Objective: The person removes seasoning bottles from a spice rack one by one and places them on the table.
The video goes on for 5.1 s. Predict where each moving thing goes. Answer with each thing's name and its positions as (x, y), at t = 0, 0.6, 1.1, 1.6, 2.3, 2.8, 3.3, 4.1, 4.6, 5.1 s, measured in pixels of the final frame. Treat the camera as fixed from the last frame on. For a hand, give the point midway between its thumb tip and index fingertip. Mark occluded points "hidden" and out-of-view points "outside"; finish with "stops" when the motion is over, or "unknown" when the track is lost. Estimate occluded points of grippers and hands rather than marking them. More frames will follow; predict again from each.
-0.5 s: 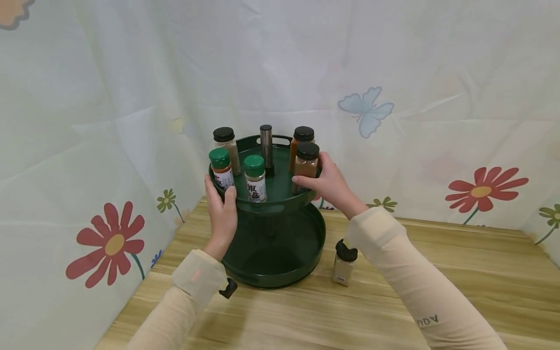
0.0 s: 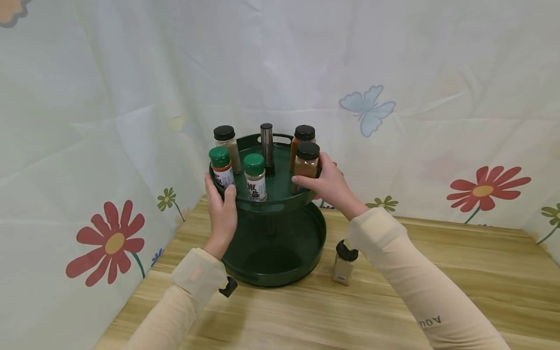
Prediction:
black-lidded square jar of brown spice: (305, 166) (306, 166) (308, 164) (308, 162) (315, 156) (325, 160) (335, 171) (351, 188) (357, 198) (364, 206)
right hand: (306, 165) (305, 166) (306, 164) (307, 160) (313, 150) (321, 155) (331, 165) (345, 182) (352, 192) (358, 200)

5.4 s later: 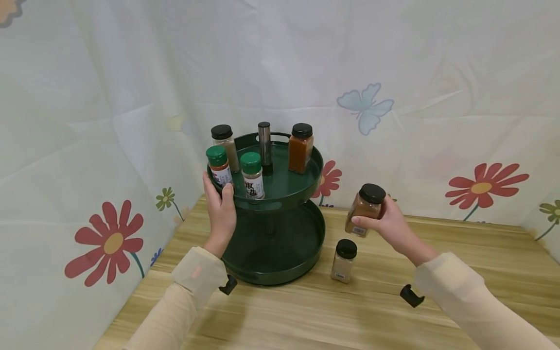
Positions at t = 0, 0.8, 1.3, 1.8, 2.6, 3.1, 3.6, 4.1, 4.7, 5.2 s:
black-lidded square jar of brown spice: (365, 210) (375, 225) (378, 232) (377, 241) (373, 251) (371, 258) (370, 263) (369, 266) stops
right hand: (358, 204) (367, 219) (370, 227) (371, 236) (366, 247) (364, 255) (364, 259) stops

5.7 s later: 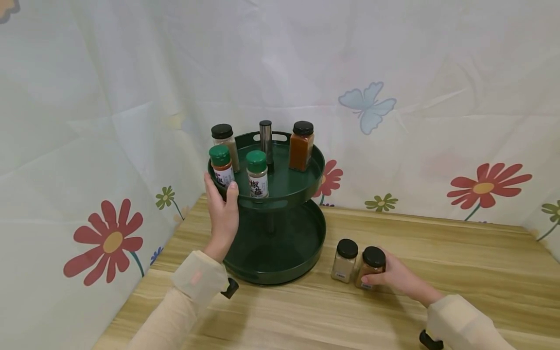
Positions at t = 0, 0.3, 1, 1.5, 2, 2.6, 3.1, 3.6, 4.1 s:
left hand: (225, 177) (226, 178) (230, 182) (233, 187) (218, 181) (208, 170) (215, 168) (217, 168) (220, 170)

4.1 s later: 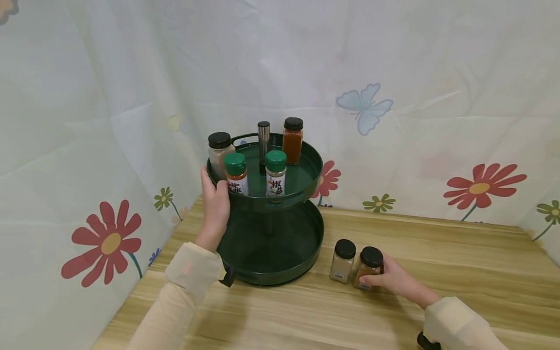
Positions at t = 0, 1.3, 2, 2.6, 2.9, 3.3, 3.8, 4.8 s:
right hand: (362, 262) (367, 258) (365, 245) (360, 237) (356, 232) (350, 229) (346, 224) (335, 208)

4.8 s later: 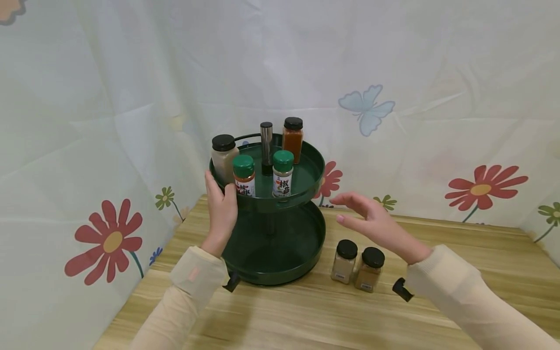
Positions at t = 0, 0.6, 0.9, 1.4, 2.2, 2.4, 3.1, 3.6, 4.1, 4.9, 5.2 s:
right hand: (338, 209) (331, 201) (328, 196) (321, 186) (304, 175) (300, 173) (290, 167) (285, 170) (282, 175) stops

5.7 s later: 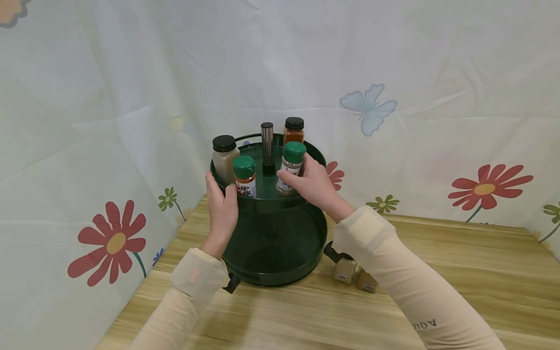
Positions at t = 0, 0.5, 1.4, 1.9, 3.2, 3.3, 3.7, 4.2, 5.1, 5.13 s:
green-capped shaker of pale seasoning: (291, 167) (296, 164) (312, 155) (323, 155) (354, 183) (356, 185) (361, 193) (370, 203) (383, 217) (383, 217)
right hand: (289, 167) (293, 161) (309, 152) (320, 154) (348, 181) (350, 183) (355, 193) (362, 205) (375, 215) (376, 215)

